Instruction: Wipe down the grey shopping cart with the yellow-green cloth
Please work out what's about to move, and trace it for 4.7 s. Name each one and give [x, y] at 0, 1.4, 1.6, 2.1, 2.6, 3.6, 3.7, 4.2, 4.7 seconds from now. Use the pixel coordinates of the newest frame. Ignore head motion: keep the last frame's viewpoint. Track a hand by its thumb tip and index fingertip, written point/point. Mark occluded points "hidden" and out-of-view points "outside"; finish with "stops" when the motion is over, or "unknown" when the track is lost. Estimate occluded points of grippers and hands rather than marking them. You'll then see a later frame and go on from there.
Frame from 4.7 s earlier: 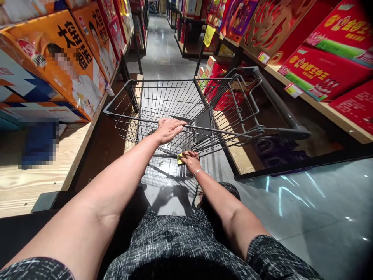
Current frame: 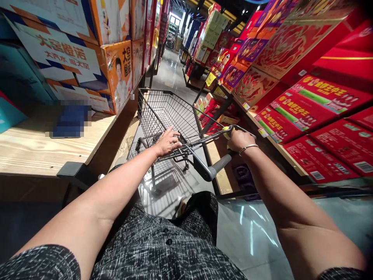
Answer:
grey wire shopping cart: [178, 130] [180, 130] [181, 129] [184, 129] [189, 129] [187, 125] [188, 125] [187, 120] [181, 120]
yellow-green cloth: [227, 132] [215, 149] [182, 160] [214, 149] [228, 138] [244, 135] [245, 138] [180, 129] [233, 136]
left hand: [183, 144]/[176, 147] [173, 138]/[171, 142] [172, 136]/[171, 138] [170, 126]/[168, 137] [208, 156]/[202, 147] [169, 146]/[170, 140] [172, 146]/[171, 139] [178, 130]/[173, 132] [172, 133]/[163, 125]
right hand: [228, 140]/[231, 136] [223, 155]/[210, 146] [198, 165]/[182, 159] [225, 155]/[214, 152] [231, 148]/[227, 136] [242, 148]/[249, 132] [237, 150]/[253, 135] [180, 143]/[177, 128] [238, 145]/[235, 133]

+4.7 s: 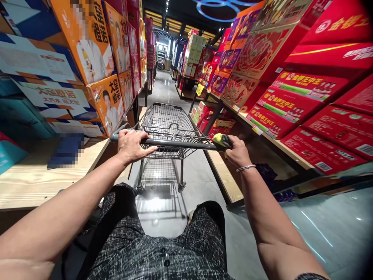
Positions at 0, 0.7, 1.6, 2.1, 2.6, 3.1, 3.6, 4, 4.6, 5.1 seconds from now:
grey wire shopping cart: [166, 134] [166, 135] [169, 145] [178, 146] [187, 147] [187, 147] [184, 146] [179, 146] [180, 148] [182, 151]
yellow-green cloth: [220, 141] [206, 130] [209, 147] [199, 151] [157, 171] [185, 166] [182, 157] [180, 152] [190, 149] [181, 151]
left hand: [158, 148]/[149, 141] [146, 146]/[138, 140] [141, 139]/[143, 130] [186, 166]/[184, 164] [160, 150]/[157, 160] [155, 150]/[153, 159] [174, 168]/[169, 159] [162, 154]/[154, 156] [139, 139]/[137, 141] [135, 133]/[137, 130]
right hand: [227, 149]/[221, 137] [207, 134]/[206, 127] [210, 154]/[209, 144] [199, 154]/[200, 150] [159, 184]/[149, 181] [193, 170]/[186, 166] [185, 166]/[183, 149] [191, 158]/[181, 150] [197, 155]/[192, 148] [190, 158]/[185, 152]

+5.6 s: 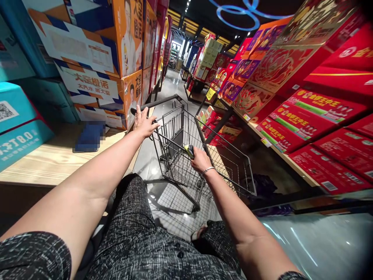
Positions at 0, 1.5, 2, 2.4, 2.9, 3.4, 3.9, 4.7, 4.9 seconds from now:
grey wire shopping cart: [195, 159] [186, 154] [187, 155] [188, 154] [190, 153] [193, 152] [192, 154] [195, 154] [198, 156]
yellow-green cloth: [189, 150] [171, 148] [180, 118] [178, 149] [191, 122] [191, 148] [193, 142] [165, 169] [168, 171]
left hand: [159, 125]/[157, 119] [160, 130]/[159, 112] [161, 128]/[159, 112] [158, 130]/[159, 113] [159, 129]/[159, 114] [159, 128]/[158, 110] [170, 132]/[170, 127] [171, 132]/[170, 131] [170, 131]/[170, 131]
right hand: [194, 159]/[192, 153] [172, 152]/[169, 150] [183, 117]/[180, 115] [180, 151]/[178, 151] [195, 123]/[193, 119] [195, 146]/[193, 147] [195, 143]/[193, 142] [166, 176]/[162, 170] unknown

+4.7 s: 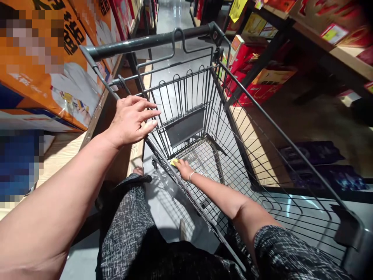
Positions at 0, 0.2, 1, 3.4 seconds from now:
grey wire shopping cart: [216, 159] [221, 161] [214, 160] [207, 160]
yellow-green cloth: [174, 162] [178, 163] [192, 167] [198, 192]
left hand: [159, 123]/[162, 115] [158, 121]/[161, 116] [154, 119]/[163, 111] [171, 128]/[171, 129]

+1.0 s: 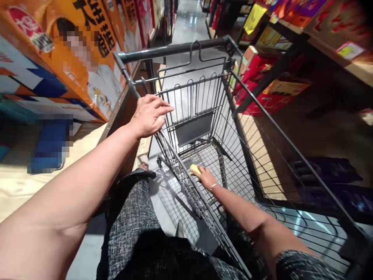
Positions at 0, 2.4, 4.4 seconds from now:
yellow-green cloth: [195, 169] [199, 193] [197, 209]
left hand: [167, 117]/[175, 111] [181, 126]/[180, 128] [195, 151]/[188, 149]
right hand: [203, 177]/[192, 171] [207, 201]/[193, 192] [201, 216]/[193, 188]

